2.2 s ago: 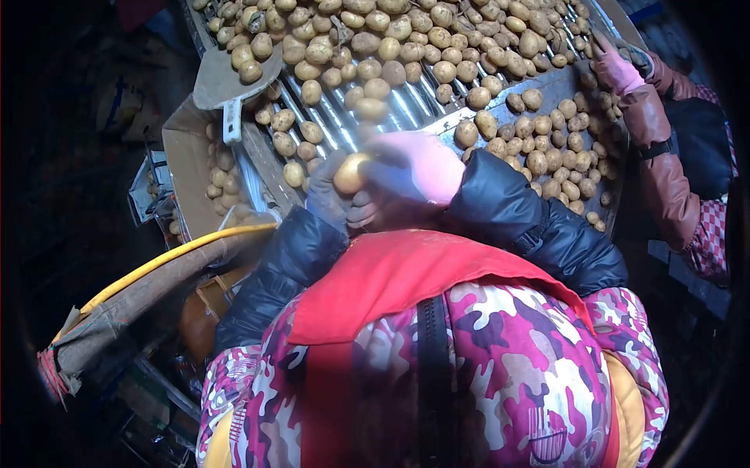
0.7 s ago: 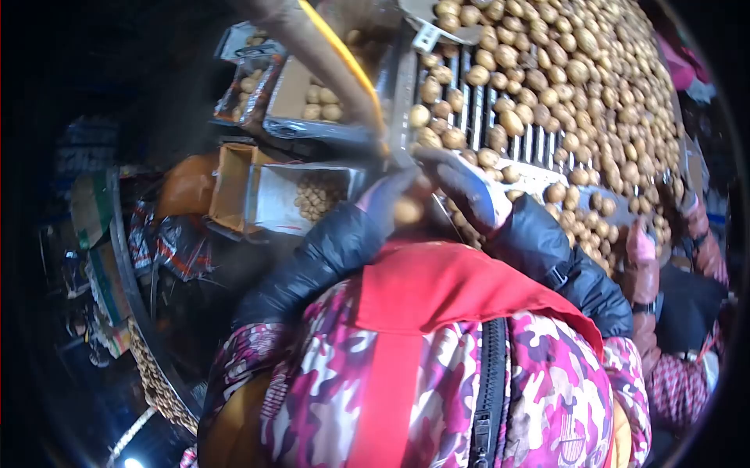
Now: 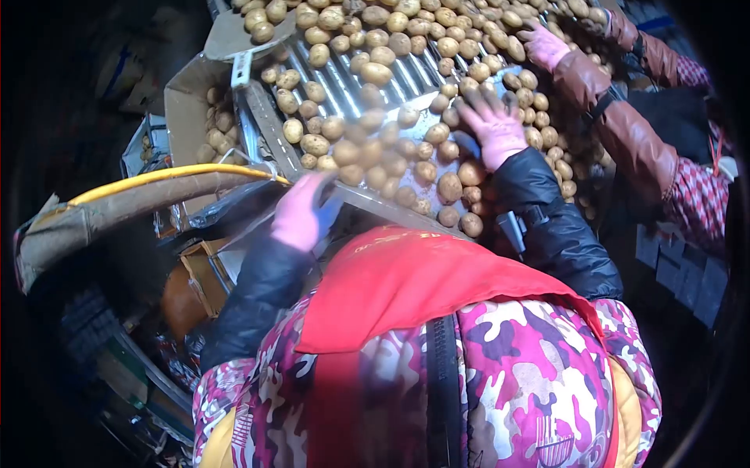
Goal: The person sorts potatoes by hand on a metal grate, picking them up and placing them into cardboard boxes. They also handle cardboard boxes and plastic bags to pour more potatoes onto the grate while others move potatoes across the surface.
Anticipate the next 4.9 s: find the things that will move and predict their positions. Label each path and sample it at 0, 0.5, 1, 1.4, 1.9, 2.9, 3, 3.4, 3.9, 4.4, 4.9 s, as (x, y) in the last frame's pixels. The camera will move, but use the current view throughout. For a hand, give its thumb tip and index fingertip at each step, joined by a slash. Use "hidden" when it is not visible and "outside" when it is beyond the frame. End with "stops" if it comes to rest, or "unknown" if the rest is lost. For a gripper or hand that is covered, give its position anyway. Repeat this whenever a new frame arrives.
round golden potato: hidden (471, 166) (449, 167) (428, 169) (396, 173) (394, 148) (394, 143) (362, 163) (222, 214) (240, 231) hidden
left hand: (340, 194)/(334, 174) (405, 116)/(385, 80) (454, 184)/(473, 167) (469, 160)/(482, 146) (380, 158)/(399, 157) (397, 131)/(407, 129) (399, 138)/(410, 120) (384, 169)/(377, 133) (195, 210)/(220, 191) (216, 235)/(237, 214) (290, 199)/(309, 181)
right hand: (472, 130)/(459, 106) (488, 232)/(497, 200) (474, 188)/(487, 153) (474, 218)/(482, 184) (483, 144)/(514, 119) (486, 139)/(484, 115) (483, 138)/(480, 117) (472, 136)/(478, 115) (427, 153)/(412, 125) (421, 163)/(406, 135) (351, 187)/(339, 154)

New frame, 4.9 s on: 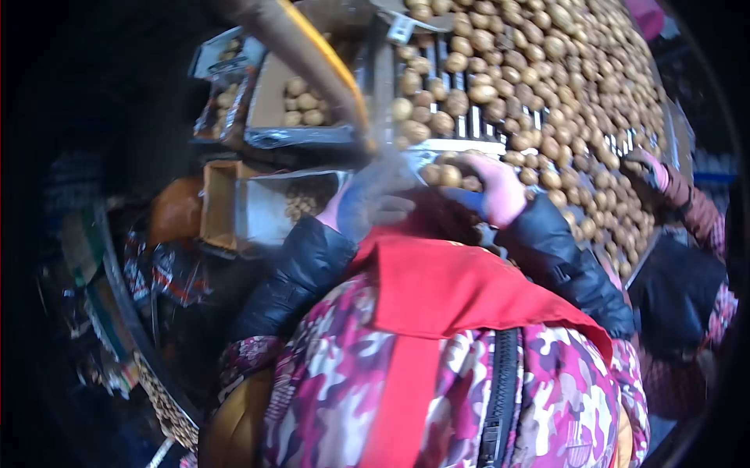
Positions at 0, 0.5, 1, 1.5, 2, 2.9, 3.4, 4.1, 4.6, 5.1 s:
left hand: (382, 169)/(400, 164) (390, 158)/(409, 177) (270, 107)/(269, 102) (442, 140)/(450, 108) (431, 143)/(439, 107) stops
right hand: (447, 192)/(450, 157) (454, 206)/(457, 181) (494, 212)/(492, 196) (554, 188)/(571, 160) (524, 63)/(535, 42) (591, 134)/(597, 120) (512, 72)/(508, 72) (521, 371)/(520, 372) (558, 172)/(565, 152) (563, 77)/(572, 59)

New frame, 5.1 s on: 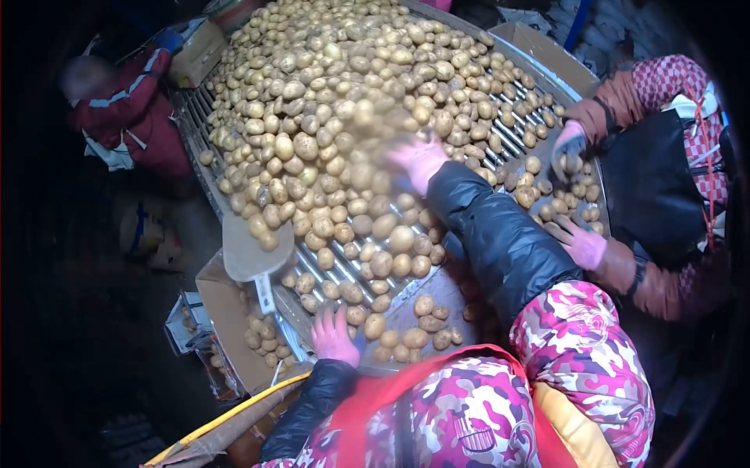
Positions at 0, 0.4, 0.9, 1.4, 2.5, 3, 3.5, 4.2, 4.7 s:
right hand: (396, 179)/(388, 150) (462, 141)/(467, 120) (391, 155)/(397, 125) (377, 148)/(390, 107) (376, 157)/(390, 121) (379, 277)/(377, 244) (420, 228)/(417, 197) (467, 232)/(480, 200) (431, 202)/(431, 197)

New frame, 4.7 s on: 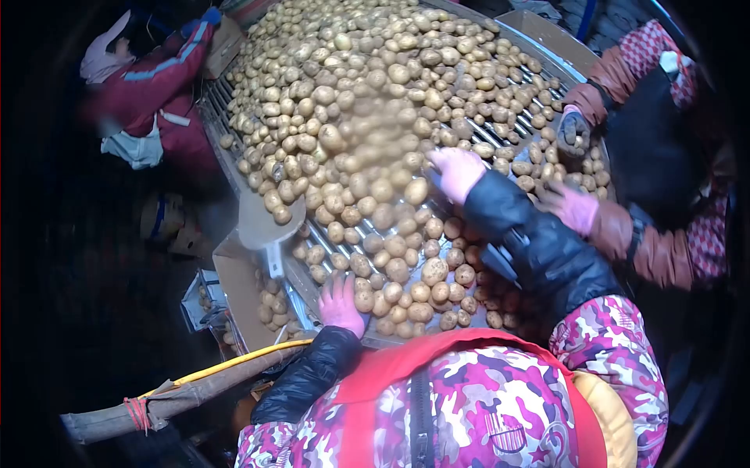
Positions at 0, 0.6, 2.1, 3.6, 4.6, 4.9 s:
handful of small potatoes: hidden hidden hidden (367, 308) (381, 316) (383, 315)
left hand: (363, 309)/(351, 275) (362, 305)/(350, 274) (350, 294)/(336, 275) (377, 318)/(389, 297) (374, 299)/(393, 291) (373, 298)/(394, 290)
right hand: (433, 173)/(435, 170) (424, 165)/(424, 161) (426, 180)/(421, 164) (378, 175)/(366, 165) (384, 193)/(380, 185) (386, 193)/(383, 189)

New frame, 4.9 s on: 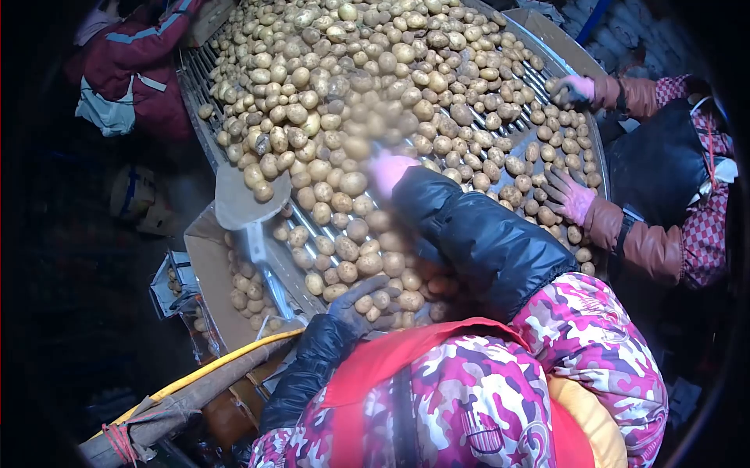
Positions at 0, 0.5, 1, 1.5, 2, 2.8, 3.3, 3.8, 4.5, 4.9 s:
left hand: (363, 286)/(385, 278) (343, 275)/(359, 258) (358, 281)/(374, 281) (358, 280)/(369, 292) (366, 279)/(390, 288) (360, 283)/(392, 293) (365, 285)/(393, 292) (370, 302)/(386, 284) (374, 300)/(388, 283) (367, 293)/(389, 288)
right hand: (380, 174)/(375, 170) (386, 182)/(379, 171) (370, 313)/(361, 295) (399, 143)/(402, 110) (398, 125)/(400, 106) (439, 109)/(415, 94) (436, 110)/(427, 104) (444, 110)/(431, 105) (425, 131)/(430, 109) (417, 150)/(418, 131)

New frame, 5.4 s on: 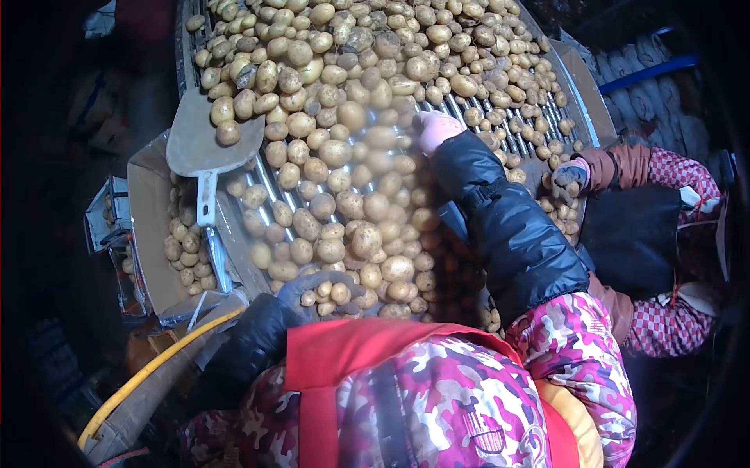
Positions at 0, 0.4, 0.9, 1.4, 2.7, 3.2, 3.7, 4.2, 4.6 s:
handful of small potatoes: (326, 296) (325, 297) (310, 282) (251, 359) hidden hidden hidden hidden hidden
few small potatoes: hidden hidden hidden hidden hidden (275, 323) (228, 352) hidden hidden
left hand: (326, 284)/(347, 287) (326, 279)/(350, 284) (307, 274)/(320, 265) (241, 350)/(247, 347) (340, 272)/(354, 257) (263, 309)/(286, 303) (212, 325)/(224, 318) (282, 322)/(276, 298) (310, 263)/(298, 229)
right hand: (418, 130)/(415, 128) (416, 140)/(417, 124) (410, 144)/(394, 136) (395, 143)/(398, 137) (337, 321)/(337, 302) (346, 332)/(335, 304) (350, 311)/(339, 296) (346, 305)/(333, 286) (346, 305)/(336, 286)

